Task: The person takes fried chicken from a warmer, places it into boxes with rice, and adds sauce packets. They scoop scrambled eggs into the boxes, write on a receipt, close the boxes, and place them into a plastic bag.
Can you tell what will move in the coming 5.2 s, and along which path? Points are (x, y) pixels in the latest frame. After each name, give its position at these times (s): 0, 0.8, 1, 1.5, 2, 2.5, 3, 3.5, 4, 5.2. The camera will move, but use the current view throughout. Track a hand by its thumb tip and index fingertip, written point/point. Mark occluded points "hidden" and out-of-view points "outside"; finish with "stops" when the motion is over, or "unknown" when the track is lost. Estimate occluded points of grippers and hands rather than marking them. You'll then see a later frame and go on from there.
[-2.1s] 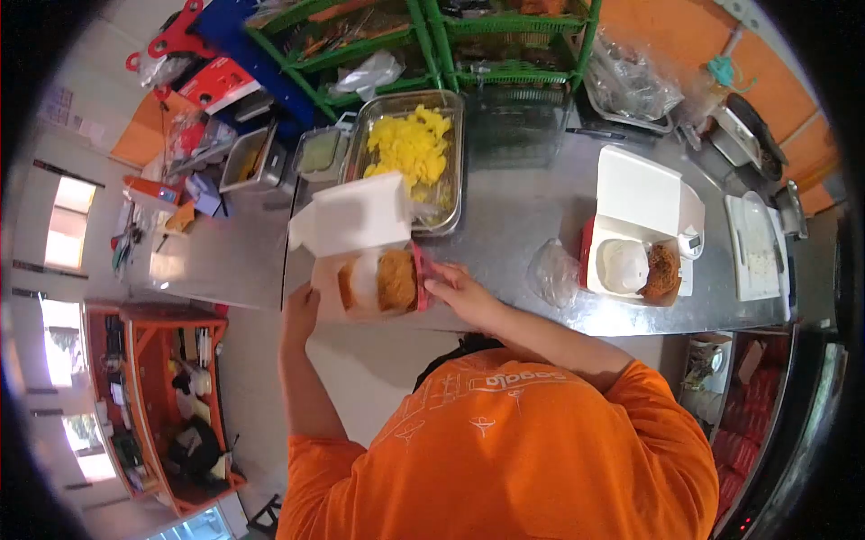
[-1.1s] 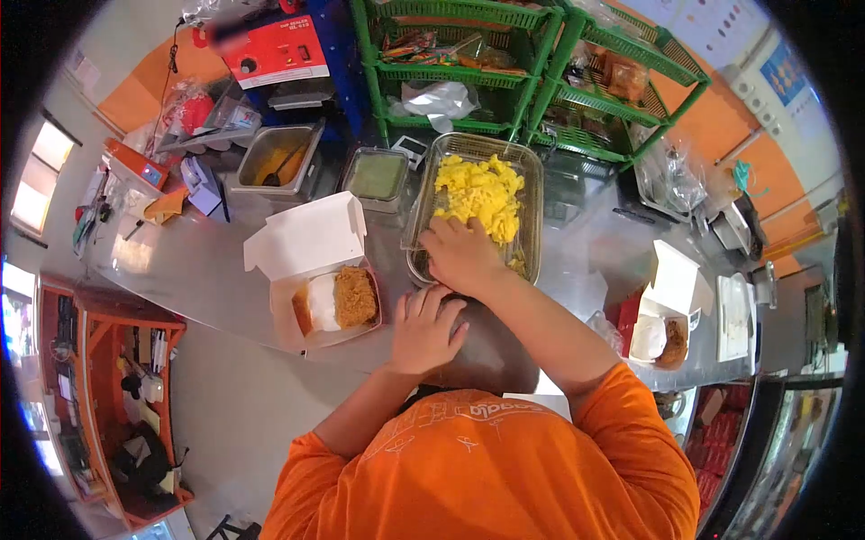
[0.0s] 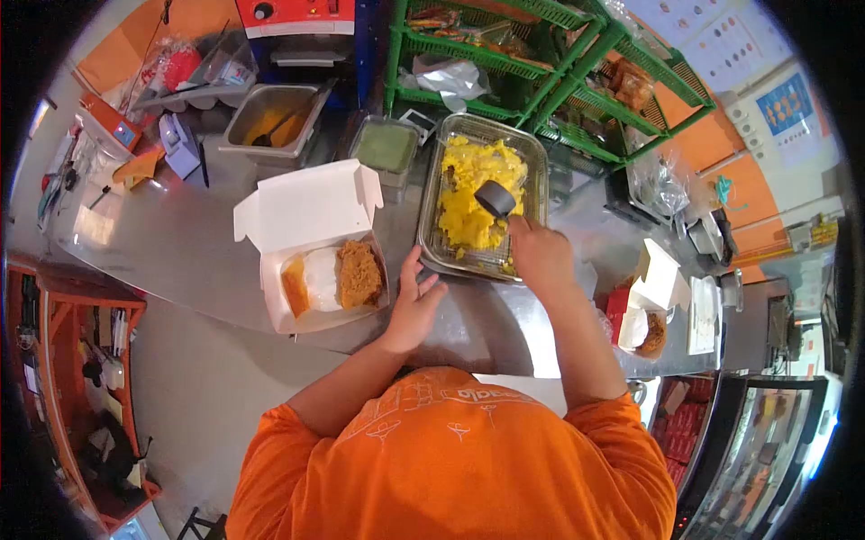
black measuring scoop: (496, 200) (461, 230) (457, 251) (470, 252) (501, 239) (631, 251) (633, 315) (625, 334) (641, 296) (482, 244)
portion of scrambled egg: hidden hidden hidden (463, 249) (506, 232) (643, 252) (631, 329) stops
crumpled clear plastic bag: (591, 326) (591, 326) (591, 326) (591, 326) (591, 326) (591, 326) (591, 326) (566, 291) (537, 280) (537, 280)
left hand: (442, 286)/(414, 247) (440, 278)/(420, 244) (441, 275)/(424, 247) (445, 283)/(428, 250) (443, 293)/(423, 258) (460, 353)/(451, 330) (616, 385)/(622, 374) (586, 339)/(597, 326) (561, 378)/(571, 358) (588, 366)/(588, 353)
right hand: (515, 241)/(516, 237) (482, 262)/(483, 258) (485, 278)/(486, 276) (494, 256)/(489, 271) (529, 251)/(522, 264) (662, 280)/(650, 289) (644, 348)/(645, 348) (647, 361)/(646, 357) (663, 337)/(662, 333) (660, 341)/(658, 326)

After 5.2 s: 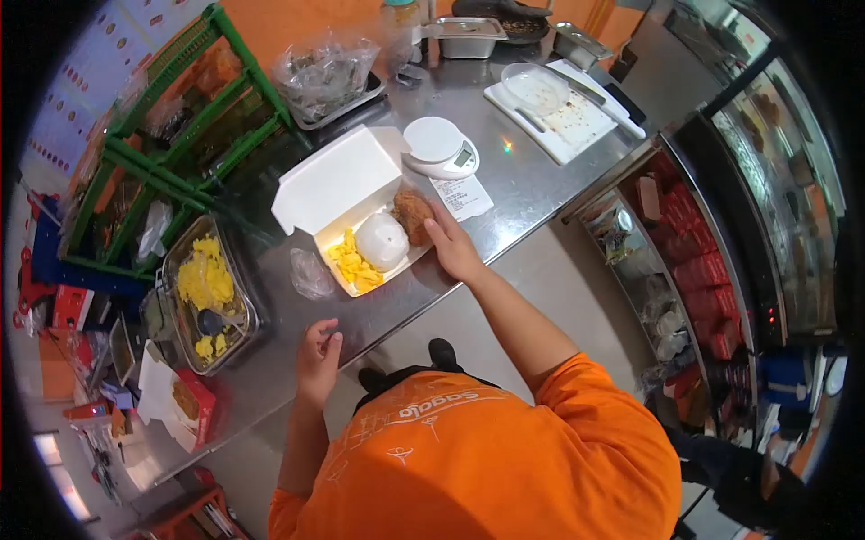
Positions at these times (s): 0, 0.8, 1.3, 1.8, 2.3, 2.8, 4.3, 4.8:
red and white meal box with rice and dark fried chicken: (376, 238) (329, 269) stops
dark orange sauce packet: hidden hidden (74, 194) (68, 195) (61, 197) (152, 321) (303, 401) (377, 309)
left hand: (336, 338)/(332, 324) (259, 445)/(254, 440) (255, 472)/(241, 467) unknown
right hand: (427, 221)/(428, 201) (129, 209)/(140, 199) (76, 174)/(71, 167) unknown

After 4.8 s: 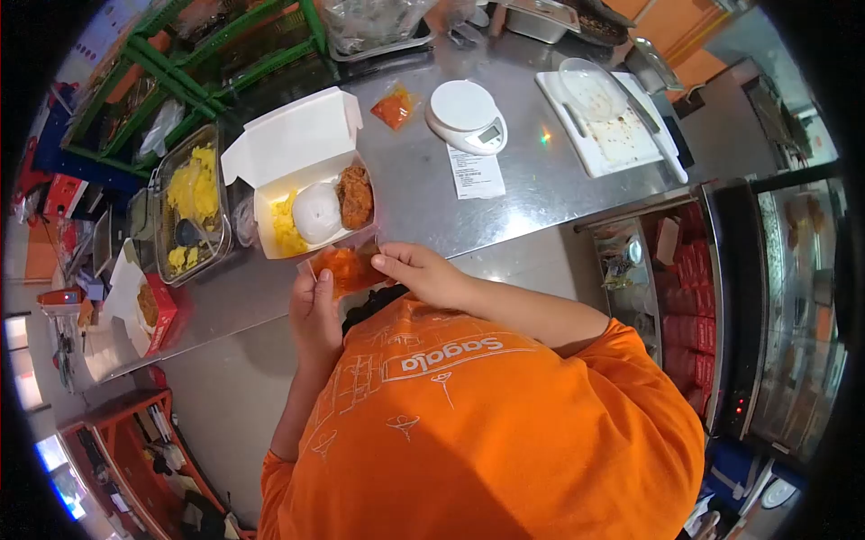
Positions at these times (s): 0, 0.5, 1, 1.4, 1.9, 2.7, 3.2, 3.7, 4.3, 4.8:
dark orange sauce packet: (346, 267) (352, 276) (342, 295) (354, 282) (355, 287) (282, 172) (299, 180) (310, 190) stops
left hand: (327, 272)/(332, 250) (333, 277)/(345, 256) (312, 289)/(320, 270) (326, 286)/(335, 267) (341, 277)/(350, 264) (280, 185)/(289, 172) (289, 172)/(294, 165) (282, 190)/(276, 159) (256, 285)/(247, 263) (313, 280)/(306, 259)
right hand: (371, 269)/(376, 271) (371, 273)/(384, 276) (353, 285)/(356, 291) (365, 268)/(362, 278) (368, 276)/(363, 287) (398, 266)/(388, 235) (438, 200)/(429, 197) (398, 1)/(397, 0) outside (281, 139)/(280, 137)

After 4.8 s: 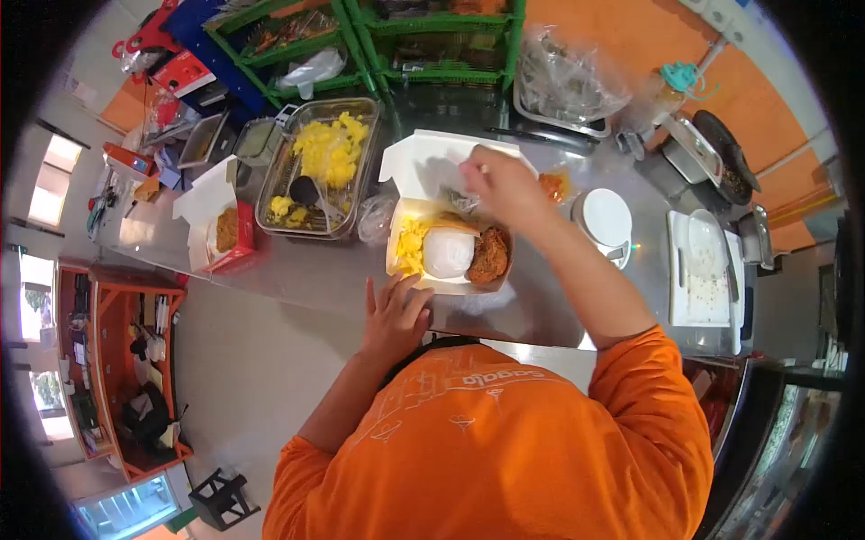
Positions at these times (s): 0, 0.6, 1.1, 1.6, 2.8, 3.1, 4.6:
small clear packet of green garnish: (461, 197) (456, 215) stops
white paper receipt: (584, 279) (578, 277) (497, 265) (294, 319) (357, 278) (357, 269) (359, 270)
black pen: (524, 135) (524, 135) hidden hidden (397, 236) (347, 290) (347, 275)
left hand: (423, 313)/(426, 292) (412, 320)/(409, 288) (451, 335)/(467, 307) (269, 327)/(272, 313) (318, 291)/(311, 263) (315, 291)/(305, 265) (313, 289)/(309, 256)
right hand: (466, 181)/(465, 177) (575, 261)/(583, 246) (513, 323)/(515, 305) (340, 314)/(325, 294) (354, 232)/(370, 231) (327, 271)/(331, 268) (328, 260)/(333, 267)

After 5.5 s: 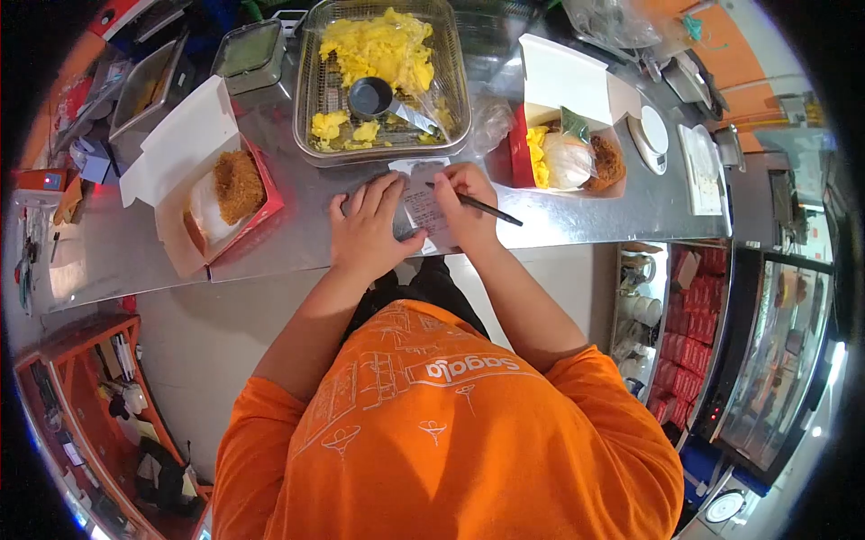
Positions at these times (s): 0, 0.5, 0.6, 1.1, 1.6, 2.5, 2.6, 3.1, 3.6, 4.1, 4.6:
black pen: (478, 205) (460, 201) (462, 199) (470, 211) (466, 210) (497, 222) (495, 217) (484, 227) (501, 212) (488, 221) (490, 218)
right hand: (436, 181)/(446, 191) (414, 183)/(424, 192) (417, 183)/(426, 192) (433, 186)/(441, 194) (427, 188)/(436, 195) (454, 198)/(458, 207) (454, 197)/(458, 213) (444, 202)/(454, 213) (461, 194)/(466, 210) (449, 203)/(459, 214) (450, 205)/(461, 213)

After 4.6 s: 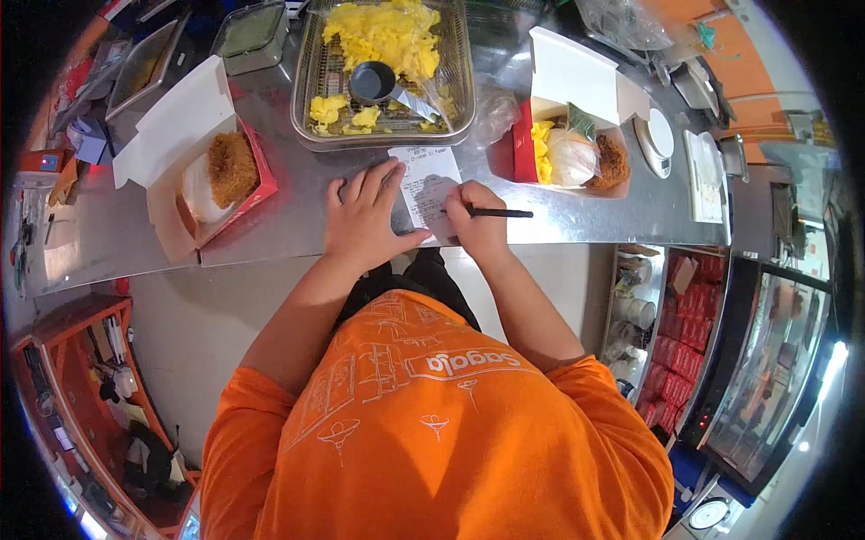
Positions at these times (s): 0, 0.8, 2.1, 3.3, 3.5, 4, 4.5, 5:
red and white meal box with rice and dark fried chicken: (572, 151) (572, 151) (572, 151) (571, 157) (573, 162) (612, 200) (619, 209) (609, 215)
white paper receipt: (428, 190) (431, 193) (429, 185) (549, 204) stops
black pen: (489, 212) (500, 210) (478, 147) stops
left hand: (420, 235)/(403, 166) (421, 240)/(402, 166) (422, 228)/(409, 172) (537, 124)/(549, 103) (566, 148)/(556, 113) (640, 194)/(633, 157) (660, 207)/(652, 168) (616, 198)/(595, 166)
right hand: (449, 196)/(460, 205) (469, 194)/(475, 201) (481, 199)/(495, 174) (652, 164)/(647, 149) (646, 169)/(639, 154) (673, 213)/(670, 194) (677, 216)/(671, 198) (683, 226)/(672, 207)

